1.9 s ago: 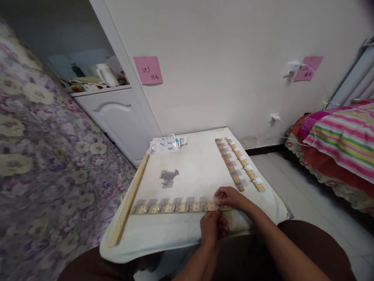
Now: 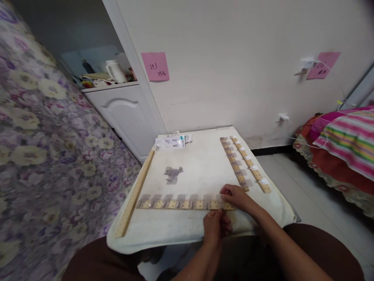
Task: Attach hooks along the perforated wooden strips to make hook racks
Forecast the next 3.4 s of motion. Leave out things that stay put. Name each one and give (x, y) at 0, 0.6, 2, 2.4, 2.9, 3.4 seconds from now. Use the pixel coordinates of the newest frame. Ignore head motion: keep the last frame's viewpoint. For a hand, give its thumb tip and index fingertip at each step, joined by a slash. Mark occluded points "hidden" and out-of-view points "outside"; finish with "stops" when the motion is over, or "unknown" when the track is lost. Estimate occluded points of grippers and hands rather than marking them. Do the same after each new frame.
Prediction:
left hand: (222, 208)/(224, 213) (222, 208)/(225, 213) (224, 209)/(226, 214) (224, 210)/(226, 214) (224, 210)/(226, 215) (228, 227)/(228, 228)
right hand: (225, 197)/(222, 195) (227, 195)/(223, 194) (224, 202)/(222, 195) (223, 201)/(222, 196) (227, 189)/(224, 189) (224, 187)/(222, 188)

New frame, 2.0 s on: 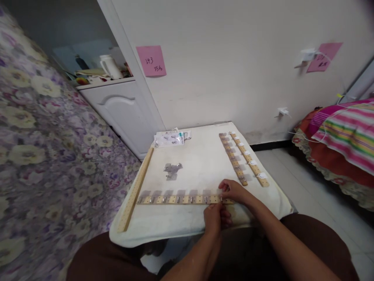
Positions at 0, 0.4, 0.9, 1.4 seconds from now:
left hand: (223, 204)/(225, 207) (223, 204)/(225, 208) (223, 205)/(225, 208) (227, 220)/(227, 221)
right hand: (223, 197)/(221, 190) (222, 195)/(221, 191) (226, 184)/(223, 184) (222, 182)/(221, 183)

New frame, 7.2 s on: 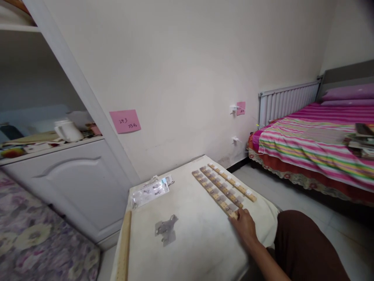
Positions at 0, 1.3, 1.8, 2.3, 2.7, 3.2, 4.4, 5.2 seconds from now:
pale perforated wooden strip: (124, 250) (124, 250) (124, 250) (124, 250) outside (146, 270) (202, 278) outside
right hand: (234, 217)/(236, 218) (232, 216)/(235, 215) (235, 221)/(239, 217) (242, 229)/(244, 229) (242, 233)/(243, 231) (243, 232)/(241, 227) (248, 244)/(242, 232) (249, 245)/(245, 235)

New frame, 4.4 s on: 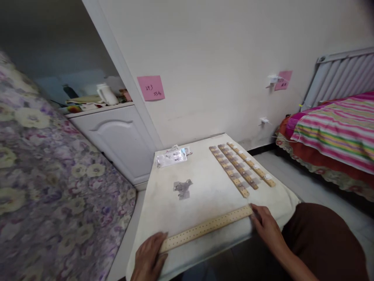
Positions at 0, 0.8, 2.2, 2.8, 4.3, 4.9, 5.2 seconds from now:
pale perforated wooden strip: (209, 227) (199, 232) (201, 236) (197, 235) (200, 225) (202, 232) (202, 232)
left hand: (164, 253)/(166, 235) (153, 261)/(151, 245) (143, 268)/(144, 252) (148, 265)/(145, 251) (154, 256)/(152, 242) (145, 267)/(147, 245) (146, 263)/(148, 246)
right hand: (253, 216)/(249, 205) (254, 216)/(252, 208) (258, 221)/(257, 211) (196, 208)/(196, 206) (216, 228)/(209, 223) (195, 196)/(194, 197) (187, 193)/(188, 195)

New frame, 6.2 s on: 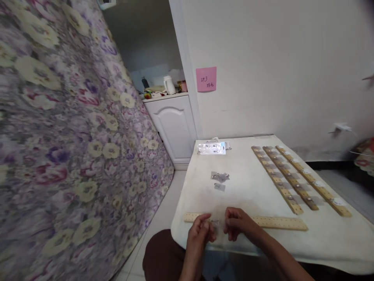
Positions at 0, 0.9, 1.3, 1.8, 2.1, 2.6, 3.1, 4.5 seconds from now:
clear adhesive hook: (217, 224) (210, 228) (197, 222) (187, 217) (188, 216) stops
left hand: (208, 221)/(211, 216) (210, 235)/(208, 230) (200, 230)/(199, 236) (191, 224)/(191, 229) (188, 223)/(192, 228) stops
right hand: (225, 222)/(227, 222) (216, 223)/(212, 220) (203, 215)/(197, 214) (193, 212)/(188, 210) (193, 211)/(188, 210) (193, 211)/(188, 208) (193, 211)/(189, 209) (191, 216)/(190, 209)

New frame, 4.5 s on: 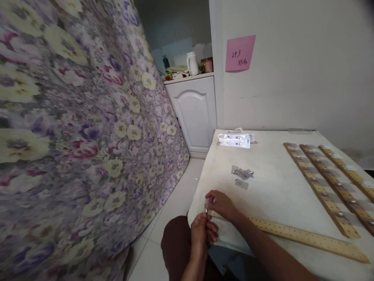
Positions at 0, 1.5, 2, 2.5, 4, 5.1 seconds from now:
clear adhesive hook: (241, 184) (242, 183) (236, 206) (233, 225) (224, 212) (224, 212)
left hand: (206, 212)/(210, 219) (207, 216)/(210, 221) (224, 228)/(229, 231) (230, 227)/(232, 235) (222, 217)/(225, 224) (222, 216)/(224, 224)
right hand: (209, 207)/(207, 199) (248, 186)/(247, 183) (241, 201)/(237, 199) (235, 214)/(231, 210) (225, 207)/(220, 202) (225, 211)/(219, 202)

